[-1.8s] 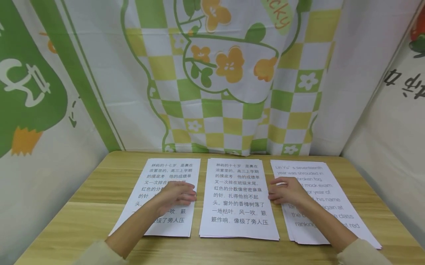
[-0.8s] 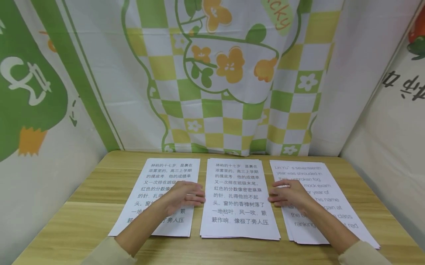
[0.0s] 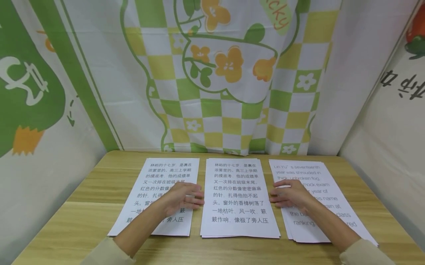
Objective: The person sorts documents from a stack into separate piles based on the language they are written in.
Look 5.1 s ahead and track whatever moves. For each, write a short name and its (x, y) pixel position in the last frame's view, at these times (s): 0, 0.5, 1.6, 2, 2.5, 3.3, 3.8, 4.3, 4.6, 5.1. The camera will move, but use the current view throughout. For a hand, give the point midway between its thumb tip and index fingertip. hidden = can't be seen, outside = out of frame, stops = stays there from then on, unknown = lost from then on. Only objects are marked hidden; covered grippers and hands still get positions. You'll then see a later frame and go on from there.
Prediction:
white sheet with Chinese text: (237, 194) (237, 194) (237, 196) (237, 195) (238, 192) (239, 189) (232, 189) (218, 187) (210, 188) (198, 187)
left hand: (195, 187) (196, 188) (195, 188) (195, 189) (196, 188) (200, 187) (195, 185) (181, 182) (174, 181) (162, 178)
right hand: (265, 187) (261, 188) (260, 188) (260, 189) (259, 187) (257, 180) (254, 180) (242, 181) (234, 179) (224, 178)

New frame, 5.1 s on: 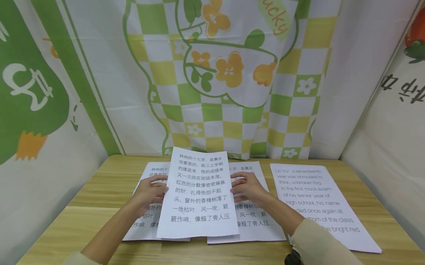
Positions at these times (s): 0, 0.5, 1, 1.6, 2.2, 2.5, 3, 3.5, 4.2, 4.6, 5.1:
white sheet with Chinese text: (199, 191) (189, 191) (177, 191) (165, 195) (161, 199) stops
left hand: (163, 182) (153, 181) (142, 181) (128, 184) (125, 185) (125, 186) (159, 184) (194, 189) (198, 189) (198, 189) (203, 192)
right hand: (225, 182) (215, 183) (204, 186) (193, 188) (192, 187) (194, 187) (237, 181) (265, 183) (266, 184) (265, 184) (261, 188)

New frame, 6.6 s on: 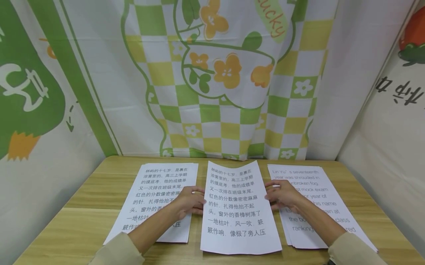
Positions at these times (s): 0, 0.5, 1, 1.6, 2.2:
white sheet with Chinese text: (236, 205) (223, 198) (195, 189) (170, 196) (161, 199)
left hand: (200, 196) (186, 188) (158, 184) (135, 186) (126, 188)
right hand: (257, 190) (245, 182) (221, 182) (196, 189) (189, 193)

